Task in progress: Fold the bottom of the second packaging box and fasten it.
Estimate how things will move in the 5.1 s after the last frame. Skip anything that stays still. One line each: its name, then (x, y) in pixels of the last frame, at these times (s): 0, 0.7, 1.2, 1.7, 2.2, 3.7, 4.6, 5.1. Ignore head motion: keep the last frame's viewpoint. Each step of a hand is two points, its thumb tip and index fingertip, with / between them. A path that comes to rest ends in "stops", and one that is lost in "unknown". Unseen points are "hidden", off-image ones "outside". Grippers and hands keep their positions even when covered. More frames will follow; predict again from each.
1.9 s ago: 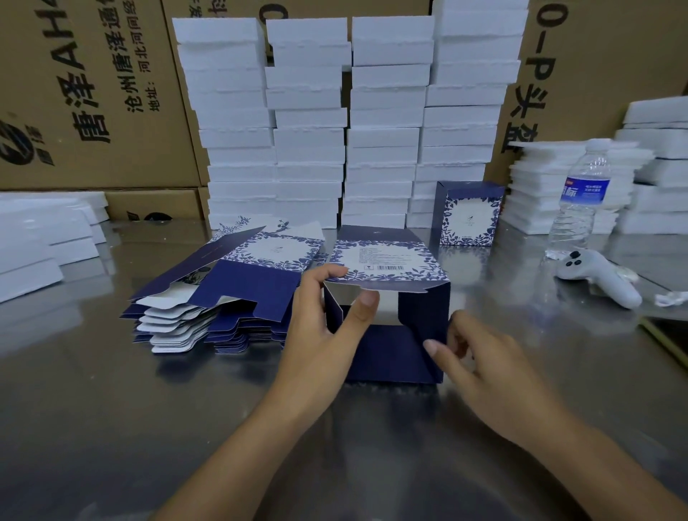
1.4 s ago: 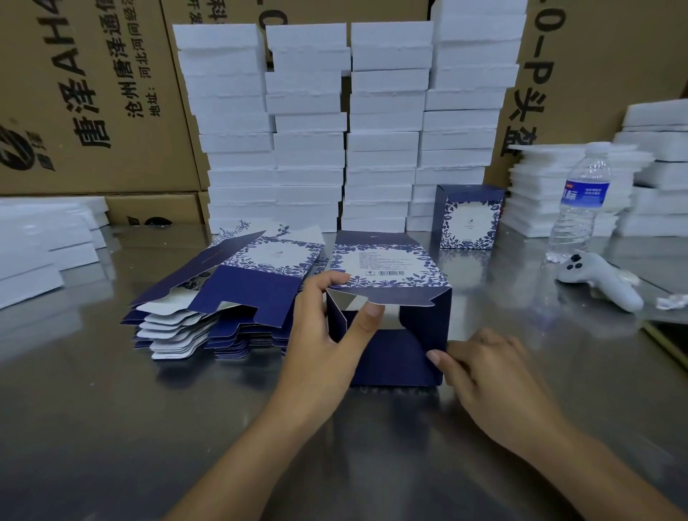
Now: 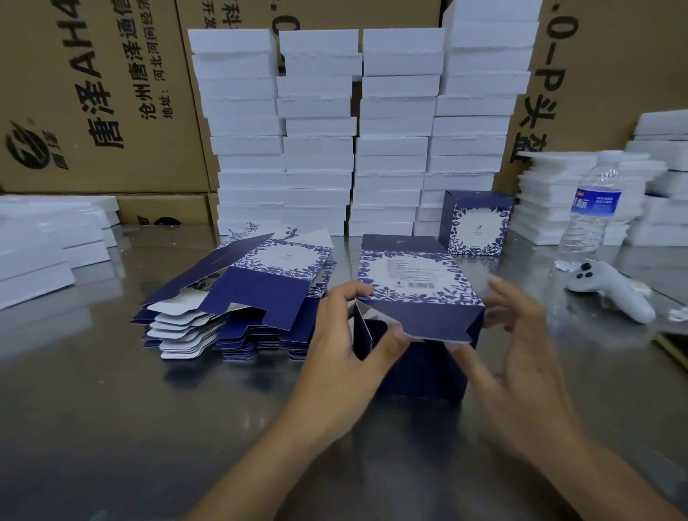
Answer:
navy floral packaging box: (415, 317) (434, 326) (432, 332) (432, 331) (432, 330) (435, 326) (443, 315) (426, 324)
left hand: (417, 323)/(382, 287) (396, 332)/(382, 317) (375, 317)/(375, 336) (380, 320)/(383, 329) (370, 315)/(370, 334) (372, 366)/(367, 373) (404, 351)/(394, 283) (387, 334)/(394, 296)
right hand: (442, 330)/(479, 279) (492, 313)/(477, 306) (487, 311)/(473, 306) (486, 315)/(473, 304) (490, 312)/(474, 303) (491, 309)/(472, 301) (457, 344)/(472, 295) (452, 340)/(480, 301)

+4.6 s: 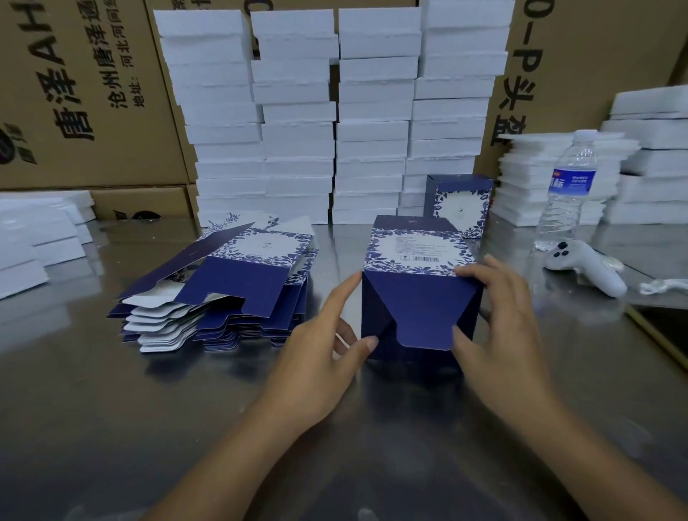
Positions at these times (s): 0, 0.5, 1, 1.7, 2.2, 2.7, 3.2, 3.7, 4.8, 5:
navy floral packaging box: (419, 295) (402, 305) (393, 307) (399, 319) (403, 322) (403, 322) (403, 318) (403, 315) (393, 307) (397, 307)
left hand: (382, 333)/(368, 265) (365, 317)/(369, 278) (358, 300)/(370, 292) (390, 309)/(390, 294) (391, 309)/(384, 303) (389, 307)/(382, 305) (381, 305)/(371, 301) (368, 300)/(360, 307) (353, 291)/(349, 301) (375, 324)/(364, 273)
right hand: (435, 324)/(446, 275) (429, 320)/(452, 280) (471, 315)/(437, 282) (407, 302)/(409, 286) (408, 304)/(408, 301) (421, 303)/(418, 306) (430, 301)/(430, 302) (439, 295)/(438, 293) (445, 286)/(444, 283) (408, 333)/(442, 280)

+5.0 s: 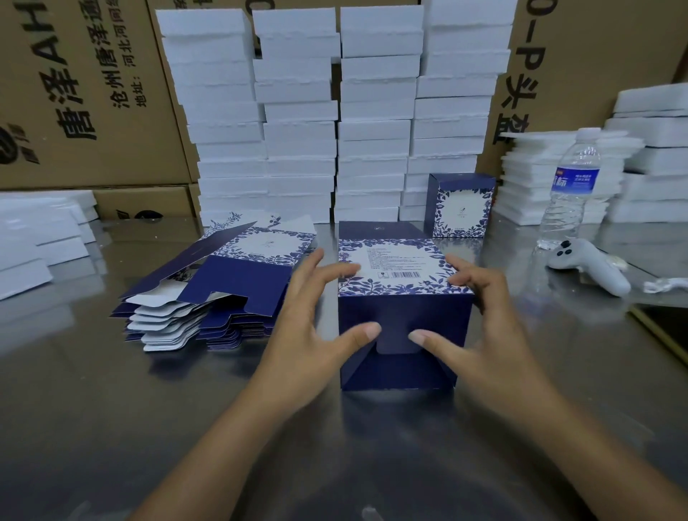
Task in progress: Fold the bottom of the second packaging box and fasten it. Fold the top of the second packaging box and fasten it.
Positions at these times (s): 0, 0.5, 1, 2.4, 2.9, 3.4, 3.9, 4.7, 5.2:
navy floral packaging box: (400, 306) (409, 311) (403, 318) (404, 306) (403, 273) (388, 271) (391, 276) (381, 276) (378, 317)
left hand: (378, 323)/(367, 272) (377, 320)/(373, 262) (343, 281)/(342, 236) (357, 299)/(372, 269) (409, 386)/(372, 222) (419, 359)/(371, 252) (415, 355)/(359, 247) (390, 324)/(339, 222) (337, 278)/(354, 260)
right hand: (411, 332)/(446, 280) (418, 319)/(451, 266) (488, 271)/(452, 261) (438, 305)/(452, 279) (385, 349)/(400, 349) (388, 305)/(374, 268) (384, 339)/(385, 328) (423, 316)/(407, 319) (445, 295)/(422, 300)

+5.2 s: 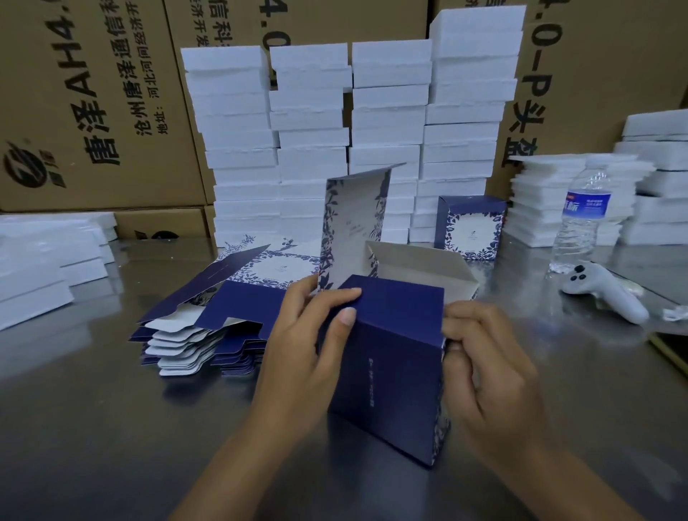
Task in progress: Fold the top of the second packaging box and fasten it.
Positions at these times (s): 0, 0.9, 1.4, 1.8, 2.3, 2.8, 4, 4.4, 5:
navy floral packaging box: (392, 349) (406, 363) (412, 368) (403, 369) (406, 368) (414, 378) (421, 381) stops
left hand: (351, 311)/(368, 292) (359, 300)/(361, 335) (369, 304)/(366, 341) (346, 301)/(350, 327) (338, 301)/(345, 317) (360, 305)/(372, 289) (342, 300)/(358, 278) (347, 300)/(362, 278) (334, 296)/(356, 282)
right hand: (460, 329)/(436, 332) (342, 311)/(356, 327) (387, 348)/(414, 372) (405, 334)/(435, 377) (448, 333)/(468, 374) (382, 371)/(399, 376) (429, 282)/(474, 309) (442, 295)/(495, 317) (449, 314)/(500, 351)

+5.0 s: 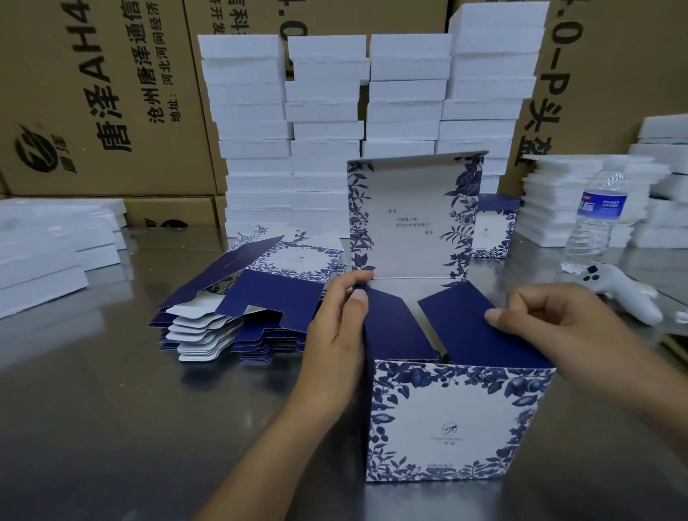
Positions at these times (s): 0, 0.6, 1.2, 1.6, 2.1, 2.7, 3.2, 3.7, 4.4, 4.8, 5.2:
navy floral packaging box: (447, 376) (448, 378) (446, 378) (441, 376) (440, 373) (436, 378) (436, 378) (440, 385) (443, 388) stops
left hand: (360, 287)/(382, 274) (359, 287)/(382, 274) (361, 286)/(383, 274) (366, 286)/(361, 256) (366, 289)/(382, 282) (365, 288)/(378, 271) (396, 280)/(394, 289) (392, 283)/(392, 296) (381, 279)/(382, 302) (373, 280)/(370, 305) (373, 281)/(369, 307)
right hand: (475, 308)/(528, 346) (489, 334)/(551, 367) (502, 349)/(556, 392) (494, 337)/(552, 379) (484, 242)/(458, 256) (395, 271)/(403, 290) (398, 277)/(405, 294) (415, 283)/(425, 295) (430, 288)/(431, 301) (448, 280)/(450, 299) (457, 277)/(450, 300)

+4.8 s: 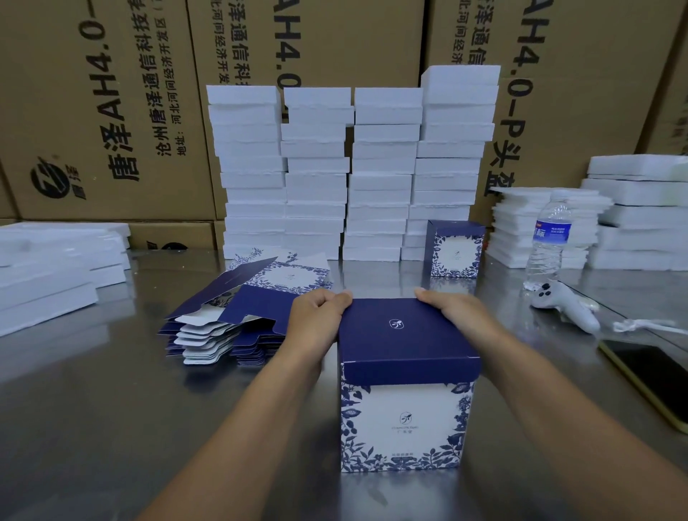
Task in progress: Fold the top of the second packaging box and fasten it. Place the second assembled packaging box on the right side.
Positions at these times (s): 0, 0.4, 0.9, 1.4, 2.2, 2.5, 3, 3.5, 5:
navy floral packaging box: (404, 381) (404, 379) (397, 380) (398, 362) (397, 353) (398, 352) (399, 352) (400, 348) hidden
left hand: (350, 290)/(346, 310) (349, 291)/(345, 311) (351, 291)/(341, 310) (378, 314)/(378, 323) (369, 329)/(377, 323) (369, 327)/(378, 327) (372, 325)/(370, 315) (358, 322)/(366, 323) unknown
right hand: (411, 291)/(412, 307) (418, 289)/(413, 307) (420, 299)/(410, 287) (393, 342)/(389, 327) (408, 327)/(409, 320) (412, 327)/(409, 316) (436, 328)/(423, 317) (445, 314)/(425, 313) unknown

